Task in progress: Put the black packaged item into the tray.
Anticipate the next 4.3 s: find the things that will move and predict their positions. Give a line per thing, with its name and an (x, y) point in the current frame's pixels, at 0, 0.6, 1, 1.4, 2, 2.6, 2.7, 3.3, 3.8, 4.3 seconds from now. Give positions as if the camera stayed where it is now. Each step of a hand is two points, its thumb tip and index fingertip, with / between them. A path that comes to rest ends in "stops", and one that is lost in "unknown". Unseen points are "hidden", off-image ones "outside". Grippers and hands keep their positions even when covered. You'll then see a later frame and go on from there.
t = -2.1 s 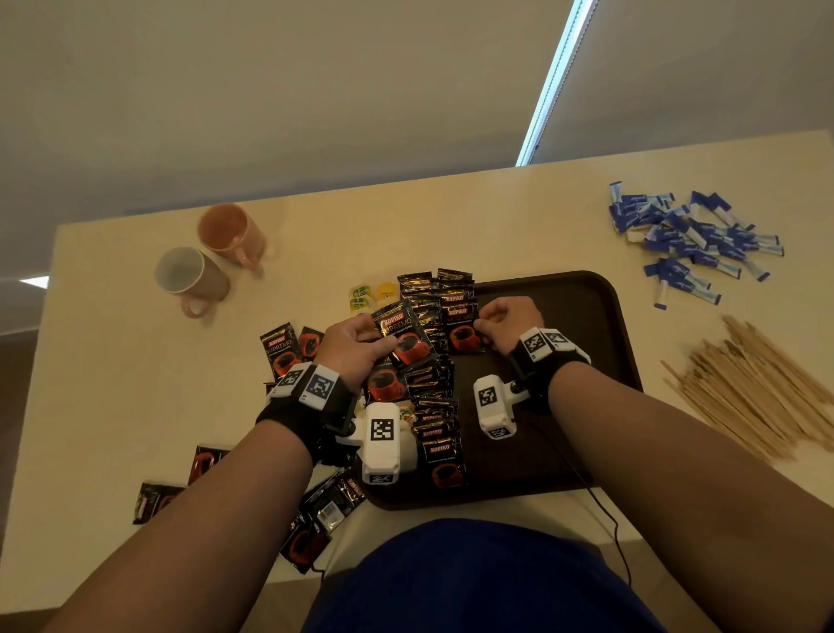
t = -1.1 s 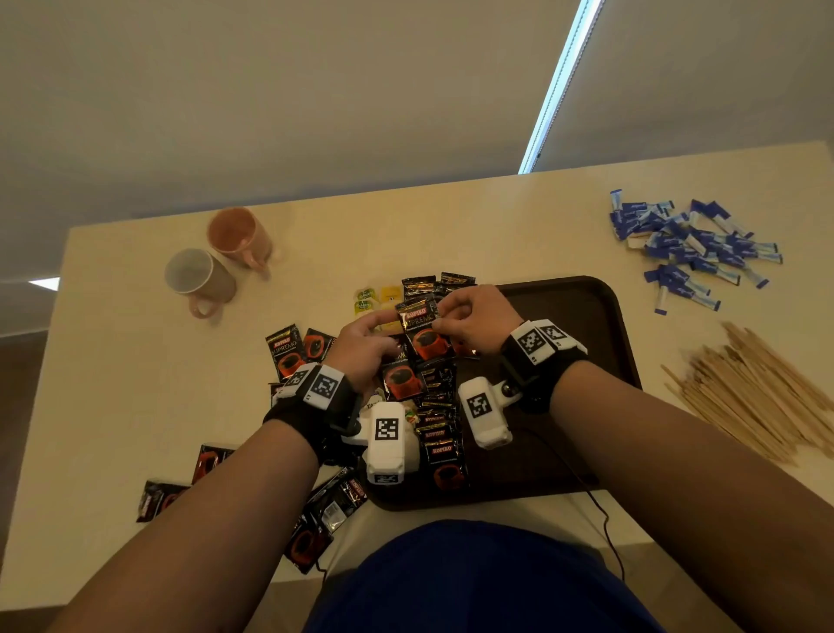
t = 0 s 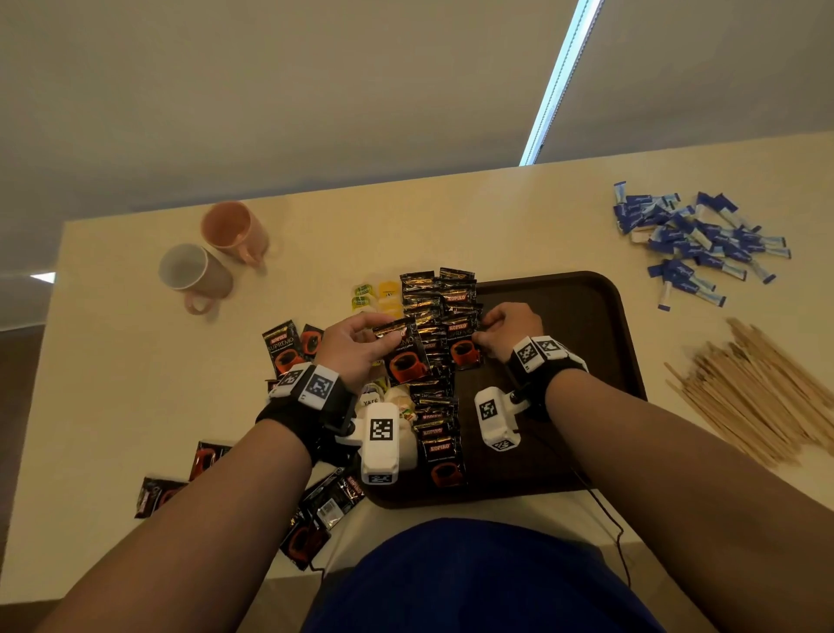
black coffee sachet: (404, 355) (422, 355) (474, 351) (465, 353) stops
bunch of black coffee sachets: (319, 517) (319, 517) (319, 517) (319, 517) (241, 542) (207, 480) (204, 472) (220, 454) (226, 449) (202, 445)
left hand: (402, 336)/(398, 323) (417, 330)/(406, 319) (351, 348)/(353, 341) (311, 390)/(310, 380) (244, 491)/(189, 448) (261, 481)/(223, 429) (261, 465)/(222, 419) (277, 453)/(237, 418) (277, 461)/(242, 421) (254, 447)/(239, 432)
right hand: (470, 335)/(479, 325) (432, 335)/(433, 333) (486, 343)/(489, 336) (473, 340)/(480, 346) (310, 436)/(326, 412) (306, 441)/(290, 408) (310, 431)/(296, 396) (311, 427)/(312, 379) (312, 420)/(311, 376) (310, 413)/(307, 368)

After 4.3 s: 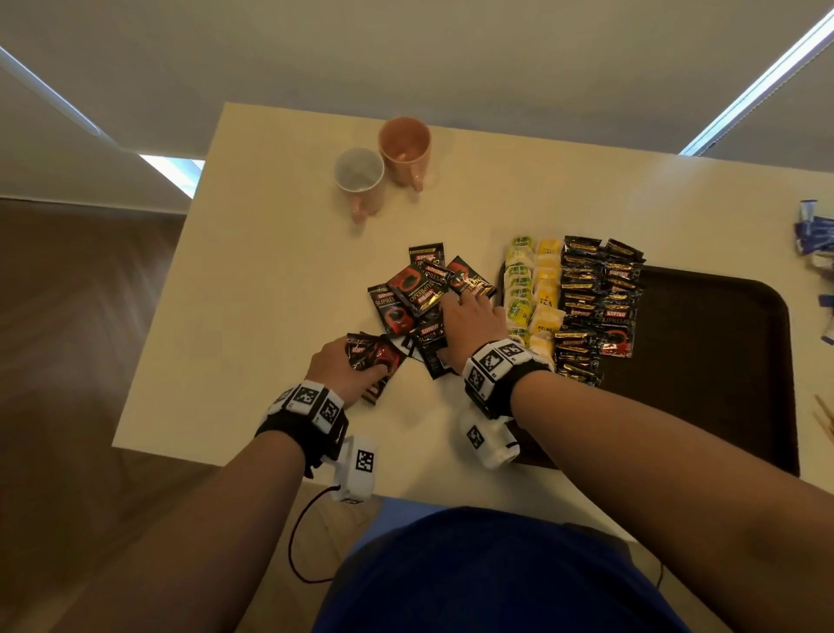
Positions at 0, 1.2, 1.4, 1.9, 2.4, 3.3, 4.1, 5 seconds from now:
bunch of black coffee sachets: (395, 342) (405, 344) (411, 341) (419, 337) (500, 338) (722, 329) (692, 318) (679, 321)
black coffee sachet: hidden hidden hidden (450, 302) (489, 295) (622, 351) (623, 349) (617, 338)
left hand: (385, 366)/(366, 349) (390, 323)/(392, 321) (422, 339)/(407, 322) (418, 341)/(410, 320) (470, 339)/(460, 313) (575, 345)/(562, 316) (579, 344)/(565, 317) (569, 344)/(552, 315)
right hand: (443, 348)/(448, 304) (423, 331)/(435, 308) (413, 329)/(428, 305) (434, 280)/(437, 316) (484, 308)/(493, 300) (628, 348)/(634, 341) (641, 327)/(653, 325) (604, 358)/(625, 324)

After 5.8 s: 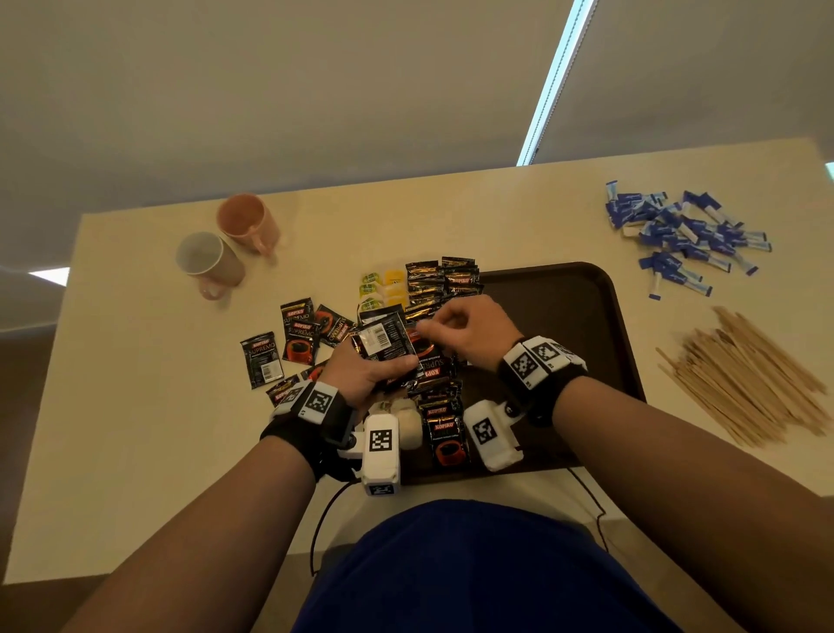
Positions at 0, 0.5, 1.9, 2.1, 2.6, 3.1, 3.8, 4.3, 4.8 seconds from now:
bunch of black coffee sachets: (384, 342) (366, 342) (370, 340) (371, 339) (399, 339) (393, 338) stops
black coffee sachet: (422, 342) (470, 323) (479, 351) (481, 350) hidden hidden hidden hidden hidden
black coffee sachet: hidden hidden hidden hidden (461, 334) (473, 344) (474, 345) (500, 329) (504, 337)
left hand: (417, 361)/(412, 335) (398, 357)/(391, 334) (399, 357)/(392, 334) (400, 356)/(392, 333) (426, 364)/(422, 340) (416, 365)/(414, 343) stops
right hand: (418, 324)/(433, 330) (471, 323)/(462, 318) (477, 345)/(494, 333) (483, 341)/(491, 331) (470, 321)/(476, 303) (483, 334)/(493, 333) (486, 340)/(488, 340) (515, 330)/(506, 320) (510, 315)/(495, 323)

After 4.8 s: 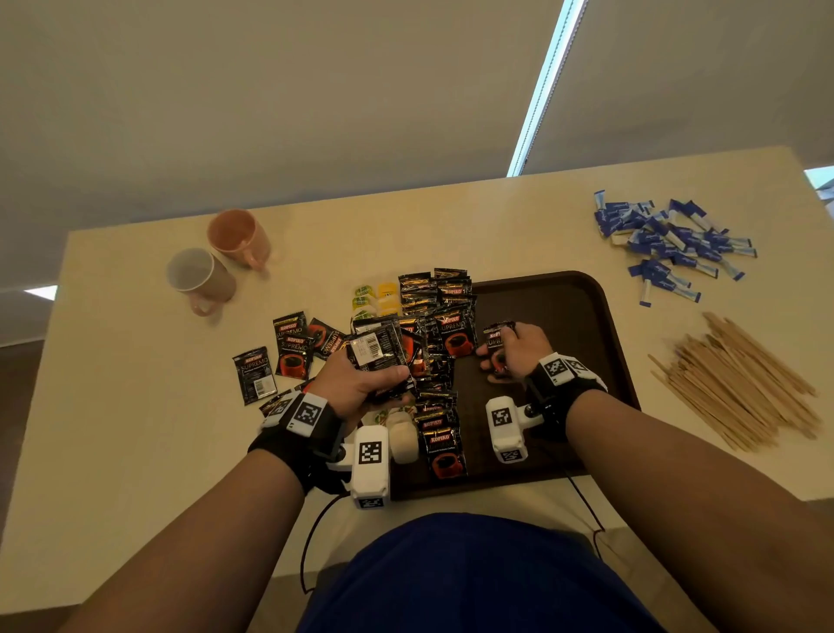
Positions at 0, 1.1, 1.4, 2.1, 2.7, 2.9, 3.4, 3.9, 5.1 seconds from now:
black coffee sachet: (498, 347) (459, 346) (462, 349) hidden hidden hidden hidden hidden hidden
black coffee sachet: hidden hidden hidden (445, 333) (471, 358) (469, 357) (468, 348) (463, 356) (463, 356)
left hand: (405, 375)/(404, 354) (401, 373)/(399, 346) (404, 371)/(400, 350) (406, 376)/(402, 352) (395, 378)/(392, 350) (395, 375)/(393, 348) (394, 373)/(394, 345) (400, 373)/(399, 347) (380, 345)/(379, 349)
right hand: (503, 325)/(488, 334) (471, 335)/(478, 329) (476, 329)/(484, 331) (460, 333)/(459, 332) (478, 356)/(485, 351) (478, 354)/(480, 353) (476, 344)/(484, 341) (481, 330)/(489, 328) (430, 329)/(427, 322)

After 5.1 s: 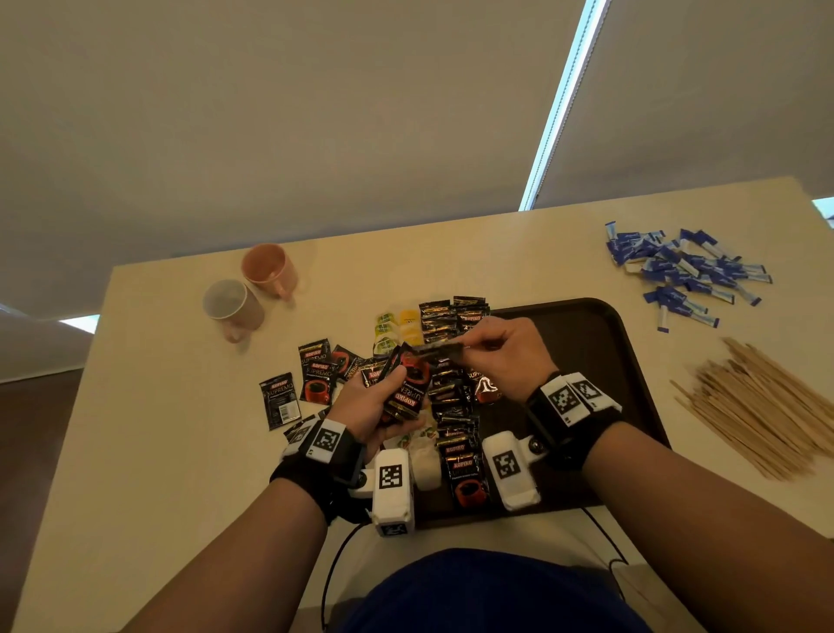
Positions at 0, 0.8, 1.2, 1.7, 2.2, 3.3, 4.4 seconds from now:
bunch of black coffee sachets: (397, 381) (393, 370) (395, 365) (388, 353) (385, 355) (392, 363) (382, 360)
black coffee sachet: (440, 347) (440, 376) (443, 378) (436, 361) (434, 369) (450, 362) (444, 375)
left hand: (405, 368)/(403, 373) (415, 370)/(411, 361) (418, 368)/(409, 363) (427, 365)/(404, 365) (425, 366)/(395, 363) (417, 384)/(393, 369) (410, 375)/(382, 370)
right hand: (453, 352)/(451, 345) (449, 365)/(454, 356) (452, 366)/(454, 372) (423, 387)/(437, 351) (424, 402)/(425, 351) (457, 340)/(454, 351) (452, 379)/(450, 357)

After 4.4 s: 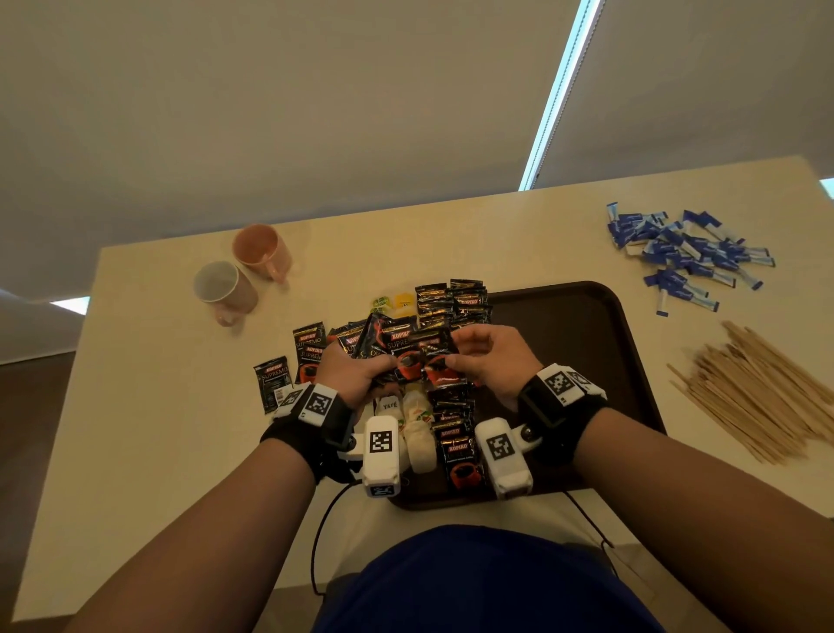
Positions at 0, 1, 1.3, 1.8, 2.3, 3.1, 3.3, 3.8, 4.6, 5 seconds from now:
black coffee sachet: (439, 359) (489, 372) (496, 372) (500, 368) (498, 362) (499, 370) (497, 374) (497, 370) (482, 363) (481, 365)
left hand: (405, 359)/(377, 354) (403, 366)/(393, 360) (402, 364)/(392, 360) (407, 363)/(393, 359) (406, 363)/(395, 359) (405, 363)/(391, 355) (404, 363)/(391, 359) stops
right hand: (447, 363)/(446, 341) (491, 366)/(492, 357) (495, 366)/(498, 358) (497, 363)/(492, 354) (481, 360)/(483, 349) (501, 368)/(495, 353) (498, 375)/(509, 345) (499, 370)/(507, 365) (482, 360)/(492, 355) (504, 362)/(504, 348)

